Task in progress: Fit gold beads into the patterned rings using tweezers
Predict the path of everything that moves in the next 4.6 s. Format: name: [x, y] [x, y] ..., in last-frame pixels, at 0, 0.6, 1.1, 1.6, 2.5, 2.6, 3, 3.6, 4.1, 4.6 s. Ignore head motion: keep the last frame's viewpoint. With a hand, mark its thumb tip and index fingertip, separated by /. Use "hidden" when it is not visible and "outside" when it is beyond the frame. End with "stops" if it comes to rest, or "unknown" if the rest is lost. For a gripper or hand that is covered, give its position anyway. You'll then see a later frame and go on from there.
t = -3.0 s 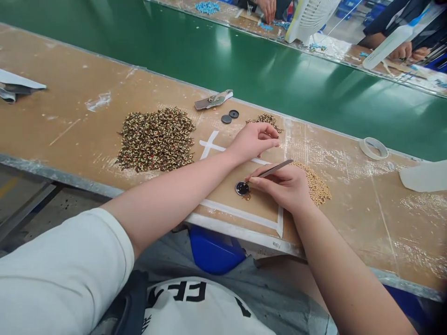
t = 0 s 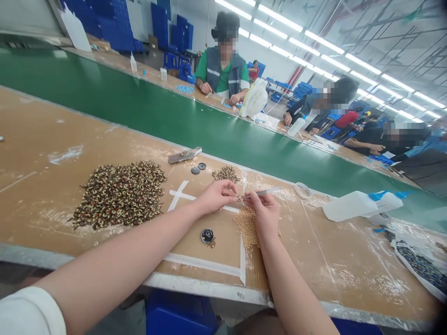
small patterned ring: [240, 196] [237, 198] [238, 199] [239, 197] [235, 189] [238, 193] [237, 194] hidden hidden [240, 191]
left hand: [240, 199]/[235, 194] [241, 200]/[231, 196] [242, 201]/[231, 197] [241, 199]/[231, 195] [236, 188]/[234, 190] [239, 194]/[236, 199] [238, 197]/[235, 202] [226, 190]/[226, 195] [241, 195]/[239, 196] [241, 193]/[237, 192]
right hand: [253, 193]/[252, 193] [250, 195]/[249, 194] [249, 197]/[248, 194] [251, 193]/[249, 192] [254, 191]/[249, 191] [251, 192]/[246, 191] [254, 189]/[247, 191] [271, 191]/[255, 193] [278, 193]/[266, 190] [264, 198]/[258, 191]

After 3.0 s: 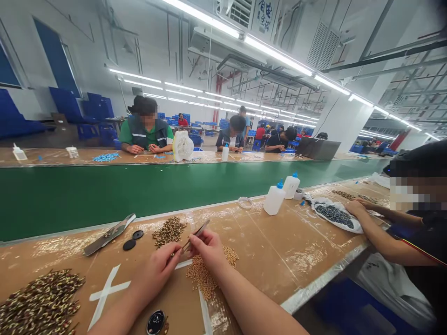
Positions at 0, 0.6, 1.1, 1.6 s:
left hand: [182, 252]/[184, 257] [169, 251]/[172, 256] [180, 249]/[183, 250] [179, 248]/[179, 247]
right hand: [191, 236]/[191, 239] [207, 228]/[198, 237] [212, 227]/[204, 230] [202, 239]/[196, 235]

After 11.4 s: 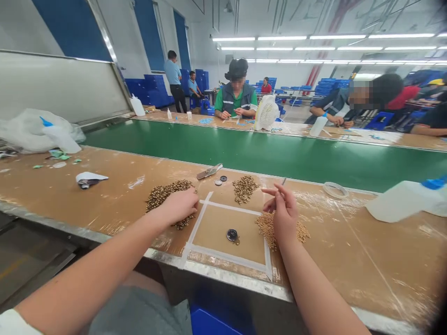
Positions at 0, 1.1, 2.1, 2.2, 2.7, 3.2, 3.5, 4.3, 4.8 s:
metal tweezers: [280, 189] [263, 202] [268, 200] [268, 198] [268, 200] [269, 199] [265, 200] [267, 202] [269, 201]
left hand: [196, 209]/[196, 210] [244, 187]/[245, 185] [253, 204]/[252, 211] [253, 204]/[252, 211] [255, 206]/[251, 215] [253, 203]/[251, 212] [246, 190]/[246, 198] [252, 201]/[246, 210] [251, 200]/[249, 210]
right hand: [278, 195]/[278, 183] [256, 205]/[260, 212] [261, 201]/[262, 208] [262, 199]/[263, 207] [261, 200]/[259, 207] [262, 199]/[260, 204] [257, 200]/[257, 204] [258, 202]/[256, 207] [260, 199]/[257, 205]

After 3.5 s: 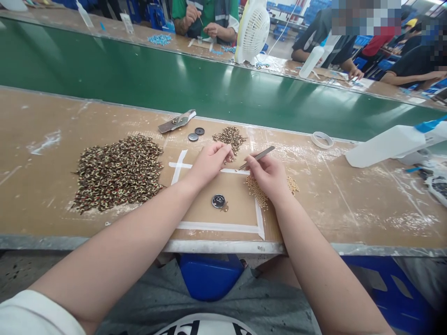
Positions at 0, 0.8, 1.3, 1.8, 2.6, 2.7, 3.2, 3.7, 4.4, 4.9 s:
metal tweezers: [257, 158] [261, 160] [264, 158] [266, 156] [275, 151] [272, 151] [271, 152] [272, 153] [279, 170] [278, 171]
left hand: [232, 146]/[231, 157] [240, 160]/[232, 172] [239, 159]/[236, 172] [243, 162]/[237, 173] [239, 152]/[233, 162] [239, 152]/[232, 162] [241, 156]/[232, 167] [240, 158]/[237, 166] stops
right hand: [248, 158]/[246, 164] [249, 161]/[245, 167] [253, 157]/[248, 165] [257, 153]/[252, 163] [275, 146]/[264, 152] [273, 146]/[261, 152] [268, 149]/[256, 154] [269, 149]/[257, 153] [260, 168]/[256, 164] [258, 167]/[253, 164]

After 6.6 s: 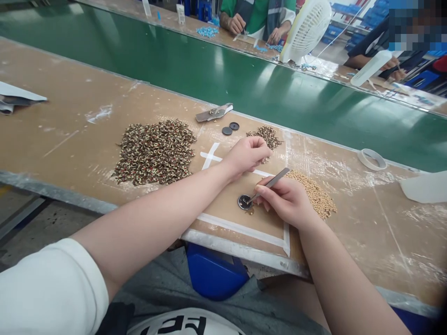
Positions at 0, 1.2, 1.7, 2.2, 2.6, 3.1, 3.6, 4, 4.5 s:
metal tweezers: [269, 185] [324, 161] [322, 161] [321, 159] [316, 159] stops
small patterned ring: [271, 153] [280, 163] [280, 162] [281, 161] [282, 161] [282, 159] stops
left hand: [274, 153]/[261, 153] [282, 167]/[279, 163] [281, 161]/[276, 159] stops
right hand: [257, 188]/[257, 197] [322, 155]/[308, 162] [323, 154]/[308, 160] [322, 153]/[307, 159] [321, 151]/[306, 157] stops

